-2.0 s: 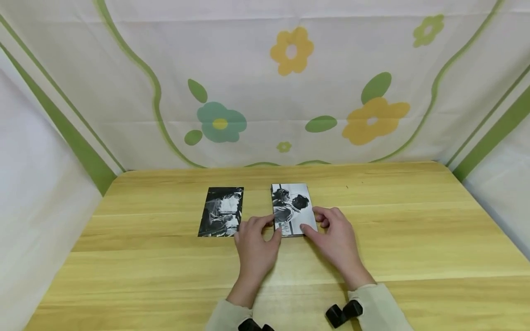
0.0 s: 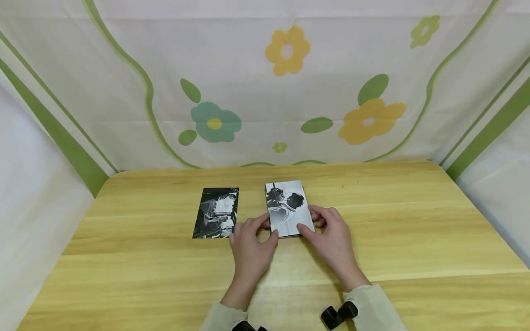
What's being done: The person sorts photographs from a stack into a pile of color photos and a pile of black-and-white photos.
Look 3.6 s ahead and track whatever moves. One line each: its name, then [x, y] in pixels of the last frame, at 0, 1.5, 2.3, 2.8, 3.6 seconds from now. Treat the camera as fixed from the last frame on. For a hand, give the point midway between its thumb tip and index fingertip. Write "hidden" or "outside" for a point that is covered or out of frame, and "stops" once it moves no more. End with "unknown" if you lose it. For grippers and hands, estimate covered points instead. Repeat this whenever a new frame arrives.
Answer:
left hand: [274, 224] [272, 224] [271, 224] [270, 223] [263, 220]

